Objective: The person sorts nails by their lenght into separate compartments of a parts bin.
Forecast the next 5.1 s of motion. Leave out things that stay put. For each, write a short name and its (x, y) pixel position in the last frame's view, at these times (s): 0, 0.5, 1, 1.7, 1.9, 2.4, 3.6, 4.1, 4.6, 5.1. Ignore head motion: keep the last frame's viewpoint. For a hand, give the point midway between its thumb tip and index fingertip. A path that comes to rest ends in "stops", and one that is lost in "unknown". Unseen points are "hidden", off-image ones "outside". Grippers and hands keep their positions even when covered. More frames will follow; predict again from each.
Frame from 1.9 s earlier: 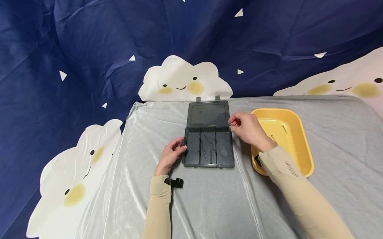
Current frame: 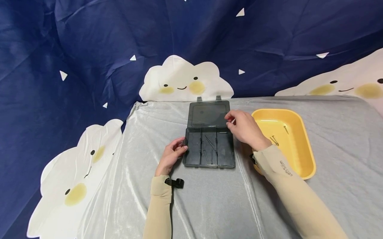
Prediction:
right hand: (231, 121) (241, 118) (264, 118) (286, 112) (281, 117) (280, 125) (284, 134) (284, 137) (281, 140) (280, 140)

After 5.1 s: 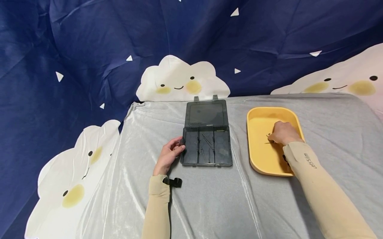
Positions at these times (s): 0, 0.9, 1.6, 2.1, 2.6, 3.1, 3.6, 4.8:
short brass nail: hidden hidden hidden (272, 123) (266, 119) (260, 117) (250, 118) (226, 133)
right hand: (276, 138) (276, 132) (277, 127) (276, 123) (271, 120) (264, 118) (255, 119) (230, 134)

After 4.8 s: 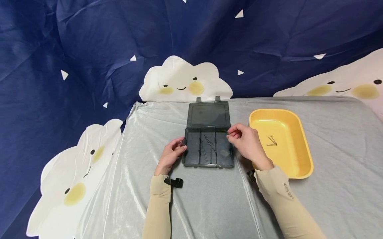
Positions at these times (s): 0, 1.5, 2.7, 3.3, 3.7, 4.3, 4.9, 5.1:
short brass nail: (228, 134) (221, 148) stops
short brass nail: (271, 145) (271, 145) (271, 145) (271, 145) (271, 145) (272, 149) (273, 156) (273, 156)
right hand: (233, 135) (237, 137) (278, 140) (278, 148) (275, 148) (276, 150) (278, 156) (279, 157)

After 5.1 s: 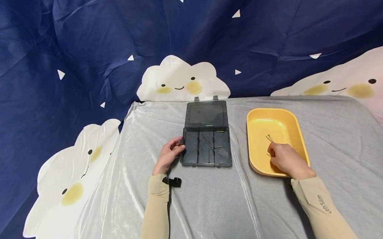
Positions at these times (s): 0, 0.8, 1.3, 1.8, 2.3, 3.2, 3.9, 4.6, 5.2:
short brass nail: (270, 155) (270, 156) (270, 157) (270, 157) (271, 157) (274, 148) (267, 145) (253, 146) (237, 150)
right hand: (276, 156) (275, 158) (277, 159) (276, 158) (277, 157) (278, 148) (272, 146) (259, 147) (243, 150)

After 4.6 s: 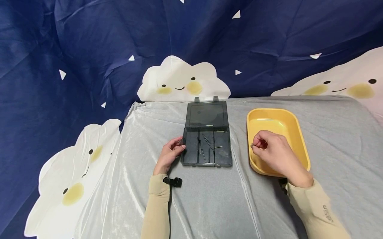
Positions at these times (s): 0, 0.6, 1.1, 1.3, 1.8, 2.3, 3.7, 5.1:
short brass nail: (253, 146) (237, 150) (229, 153) (227, 155) (225, 156) (224, 157) (221, 150) (221, 150)
right hand: (259, 147) (243, 150) (234, 154) (233, 155) (230, 157) (228, 159) (263, 140) (271, 144)

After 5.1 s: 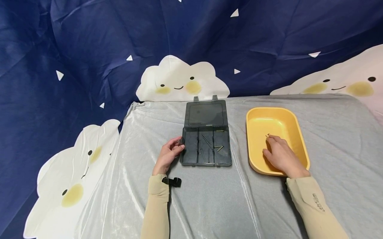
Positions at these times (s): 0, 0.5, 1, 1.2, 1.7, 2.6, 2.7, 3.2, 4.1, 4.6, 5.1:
short brass nail: (270, 136) (267, 147) (269, 150) (269, 150) (268, 153) (268, 155) (268, 155) (267, 152) (267, 145) (262, 140) (251, 137)
short brass nail: (267, 137) (264, 144) (255, 142) (255, 142) (255, 142) (255, 142) (255, 142) (255, 142) (255, 142) (255, 142) hidden
right hand: (270, 143) (273, 147) (274, 151) (274, 152) (273, 156) (272, 157) (272, 157) (273, 153) (272, 146) (266, 141) (256, 139)

